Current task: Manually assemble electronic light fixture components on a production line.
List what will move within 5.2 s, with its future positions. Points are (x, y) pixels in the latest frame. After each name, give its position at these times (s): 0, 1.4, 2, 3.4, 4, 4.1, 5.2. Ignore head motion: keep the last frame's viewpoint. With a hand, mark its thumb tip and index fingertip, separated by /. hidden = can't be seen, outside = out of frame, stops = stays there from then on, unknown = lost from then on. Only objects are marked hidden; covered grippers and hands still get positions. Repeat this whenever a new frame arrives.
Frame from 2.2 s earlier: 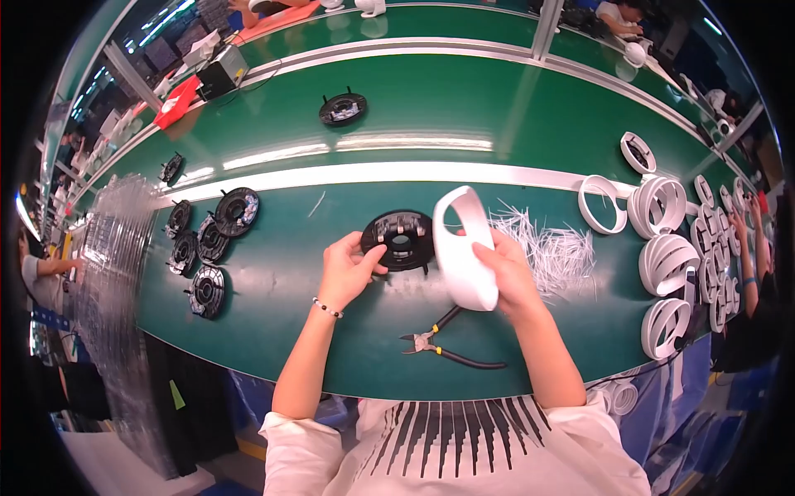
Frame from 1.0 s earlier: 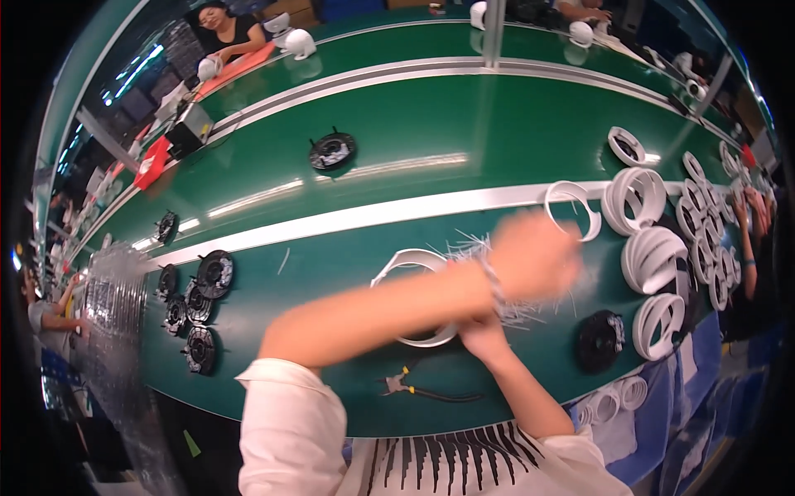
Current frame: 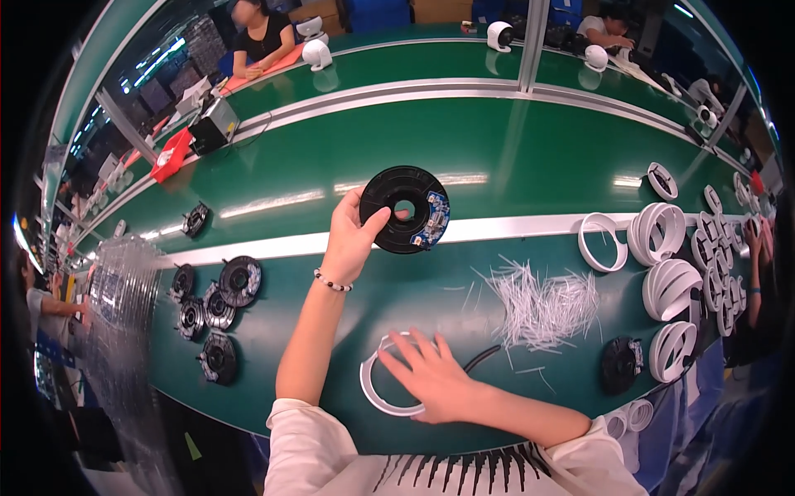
black round disc with circuit board: (404, 210) (455, 300) (469, 305) (521, 164) stops
white plastic ring housing: (399, 374) (449, 299) (472, 303) (523, 163) stops
black round disc with circuit board: (240, 280) (240, 280) (240, 280) (237, 288) (251, 271) (255, 270) (409, 297)
white plastic ring housing: (602, 242) (602, 242) (602, 242) (568, 225) (384, 359) (385, 358) (420, 297)
left hand: (387, 209)/(382, 186) (429, 260)/(470, 262) (454, 295)/(482, 280) (230, 280)/(226, 267) (250, 263)/(239, 249) (254, 258)/(243, 246) (368, 258)/(418, 250)
right hand: (417, 414)/(384, 350) (439, 351)/(509, 258) (450, 359)/(502, 264) (584, 283)/(587, 275) (412, 394)/(401, 331) (408, 396)/(391, 325) (408, 343)/(464, 243)

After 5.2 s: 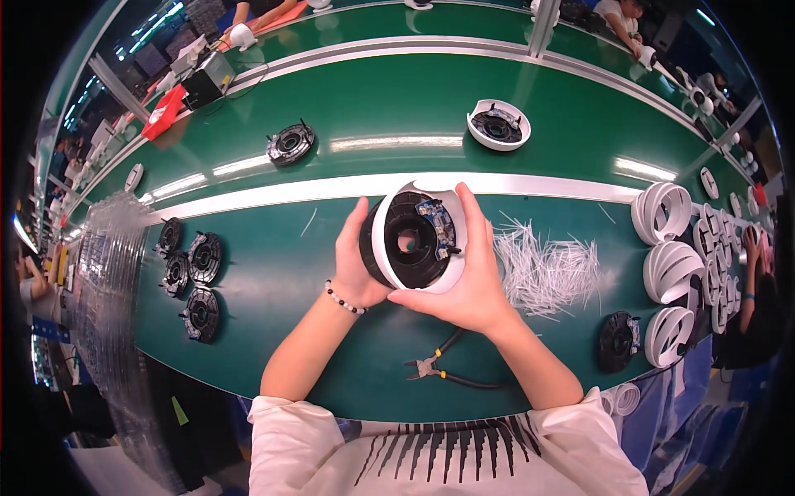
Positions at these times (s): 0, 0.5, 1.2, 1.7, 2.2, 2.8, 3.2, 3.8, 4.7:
black round disc with circuit board: (407, 239) (419, 245) (462, 212) (443, 130) (495, 130) stops
white plastic ring housing: (420, 239) (419, 247) (462, 208) (442, 130) (495, 128) stops
black round disc with circuit board: (291, 144) (291, 144) (291, 144) (291, 144) (327, 134) (370, 157) (382, 193) (420, 218) (421, 260)
white plastic ring housing: (670, 336) (670, 336) (670, 336) (675, 335) (691, 338) (438, 327) (430, 332) (459, 225) (419, 261)
left hand: (363, 198)/(419, 194) (369, 201)/(431, 199) (414, 182)/(439, 175) (388, 105)/(385, 100) (327, 116)/(307, 113) (355, 155)/(345, 147) (363, 207)/(350, 165) (434, 265)/(421, 201) (355, 208)/(435, 215)
right hand: (403, 294)/(470, 187) (409, 302)/(458, 189) (441, 290)/(509, 201) (690, 342)/(696, 346) (690, 345)/(689, 348) (477, 369)/(486, 351) (449, 384)/(435, 302) (448, 250)/(496, 206) (421, 313)/(446, 202)

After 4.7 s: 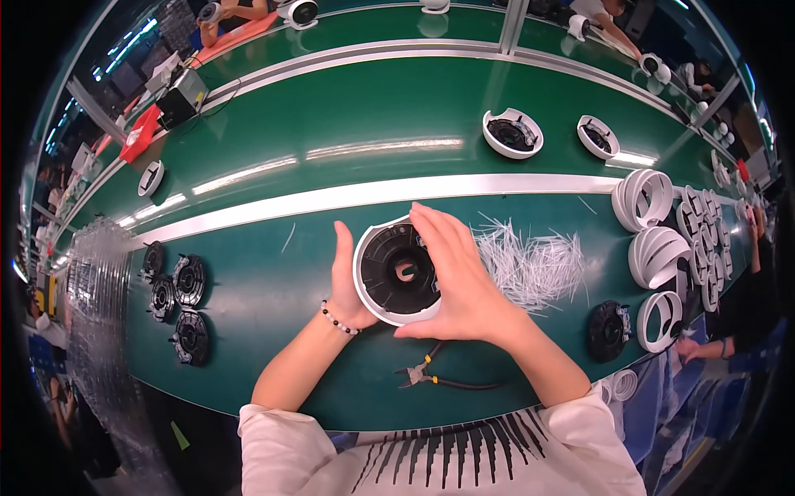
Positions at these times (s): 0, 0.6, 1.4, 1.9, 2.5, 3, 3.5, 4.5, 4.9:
black round disc with circuit board: (402, 269) (413, 240) (375, 132) (574, 138) stops
white plastic ring housing: (400, 270) (414, 238) (376, 131) (574, 138) stops
black round disc with circuit board: (189, 279) (189, 279) (189, 279) (189, 279) (178, 278) (276, 193) (411, 206) (442, 261) (432, 264)
white plastic ring housing: (661, 321) (661, 321) (671, 319) (702, 324) (405, 346) (398, 354) (495, 280) (469, 258) (454, 265)
left hand: (332, 222)/(413, 223) (383, 214)/(409, 200) (315, 121)/(316, 119) (175, 230)/(173, 215) (177, 269)/(164, 250) (253, 184)/(249, 167) (382, 214)/(388, 197) (405, 256)/(453, 239) (390, 229)/(445, 227)
right hand: (407, 322)/(422, 210) (411, 301)/(459, 212) (666, 306)/(670, 315) (684, 337)/(687, 332) (425, 388)/(436, 366) (396, 397)/(373, 307) (479, 308)/(491, 242) (437, 306)/(506, 214) (424, 330)/(497, 213)

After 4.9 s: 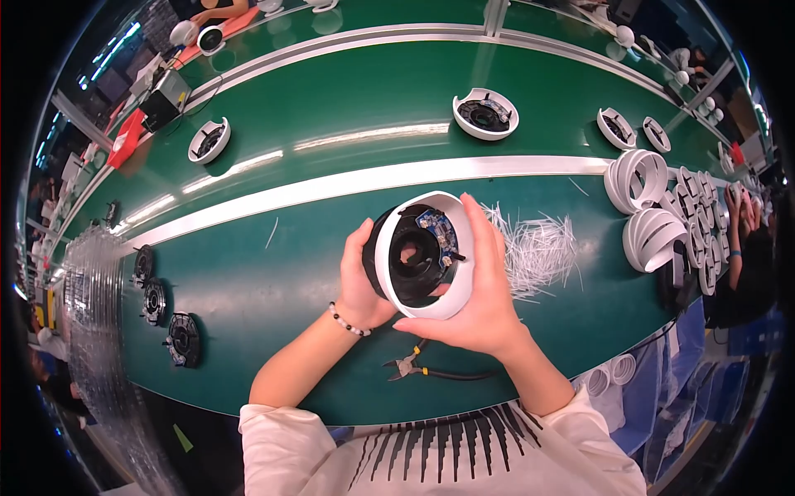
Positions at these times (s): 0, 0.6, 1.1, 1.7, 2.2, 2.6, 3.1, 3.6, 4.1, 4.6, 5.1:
black round disc with circuit board: (409, 254) (408, 262) (410, 263) (428, 258) (453, 249) (458, 128) (399, 129) stops
white plastic ring housing: (426, 255) (433, 250) (407, 262) (432, 258) (460, 255) (468, 126) (400, 127) stops
black round disc with circuit board: (183, 339) (183, 339) (183, 339) (183, 339) (183, 339) (183, 339) (183, 339) (207, 329) (269, 308) (277, 286) (301, 245)
white plastic ring housing: hidden hidden hidden (655, 236) (655, 236) (655, 236) (657, 239) (492, 264) (372, 291) (368, 277) (419, 188)
left hand: (367, 219)/(425, 214) (374, 220)/(428, 219) (355, 212)/(430, 216) (390, 239)/(433, 218) (391, 212)/(439, 238) (369, 129)/(380, 129) (335, 159)/(321, 146) (235, 339)/(217, 326) (261, 294)/(241, 268) (258, 297)/(255, 286) (316, 273)/(291, 236)
right hand: (406, 322)/(476, 198) (433, 319)/(465, 193) (410, 322)/(443, 205) (405, 306)/(473, 206) (458, 275)/(475, 241) (604, 249)/(629, 230) (663, 253)/(666, 252) (509, 319)/(503, 313) (407, 334)/(380, 302) (372, 318)/(361, 223) (472, 166)/(402, 176)

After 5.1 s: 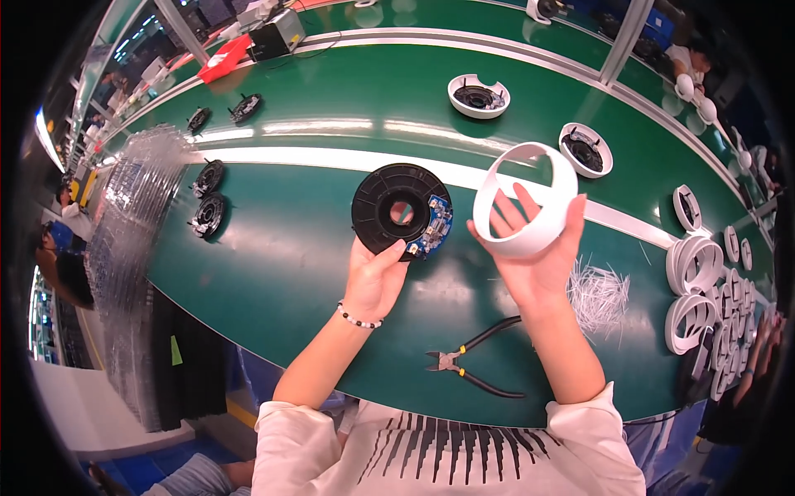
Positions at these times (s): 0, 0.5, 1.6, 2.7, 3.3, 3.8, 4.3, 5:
black round disc with circuit board: (401, 211) (400, 213) (413, 254) (404, 261) (400, 250) (462, 270) (571, 136) (587, 134)
white plastic ring housing: (525, 201) (502, 211) (438, 227) (402, 260) (402, 254) (464, 257) (570, 135) (587, 133)
black round disc with circuit board: (246, 107) (246, 107) (246, 107) (246, 107) (246, 107) (246, 107) (246, 107) (367, 105)
white plastic ring housing: (691, 322) (691, 322) (691, 322) (691, 322) (691, 322) (691, 322) (693, 321) (709, 335)
left hand: (405, 242)/(391, 200) (392, 257)/(396, 199) (375, 219)/(428, 218) (385, 247)/(422, 233) (379, 222)/(421, 239) (415, 243)/(440, 257) (474, 113)/(479, 117) (369, 96)/(353, 86)
right hand: (584, 199)/(511, 186) (566, 200)/(499, 189) (422, 283)/(475, 190) (411, 316)/(437, 217) (427, 287)/(428, 254) (466, 286)/(473, 250) (687, 322)/(694, 326) (689, 375)/(693, 370)

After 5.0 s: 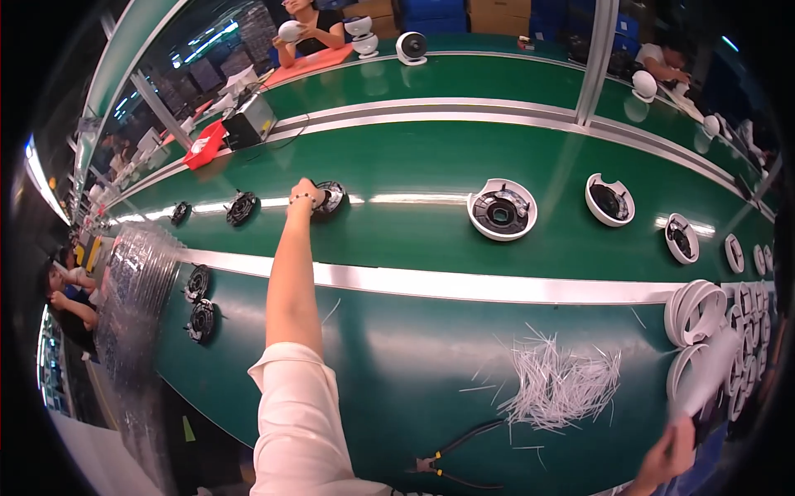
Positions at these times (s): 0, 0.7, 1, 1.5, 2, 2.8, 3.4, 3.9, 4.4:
black round disc with circuit board: (325, 200) (376, 278) (363, 269) (399, 305) (392, 322) (388, 329) (394, 325) (426, 241) (460, 200)
white plastic ring housing: (706, 372) (424, 390) (416, 382) (407, 314) (387, 332) (380, 333) (394, 329) (430, 241) (460, 198)
left hand: (330, 187)/(315, 178) (349, 276)/(344, 259) (331, 266)/(335, 255) (358, 302)/(395, 286) (349, 291)/(396, 290) (353, 330)/(392, 285) (359, 288)/(402, 306) (397, 229)/(410, 230) (398, 182)/(379, 170)
right hand: (678, 425)/(684, 419) (444, 428)/(449, 373) (418, 418)/(414, 341) (379, 358)/(454, 275) (378, 381)/(429, 279) (362, 375)/(429, 291) (411, 363)/(404, 334) (631, 355)/(656, 336) (681, 370)/(687, 371)

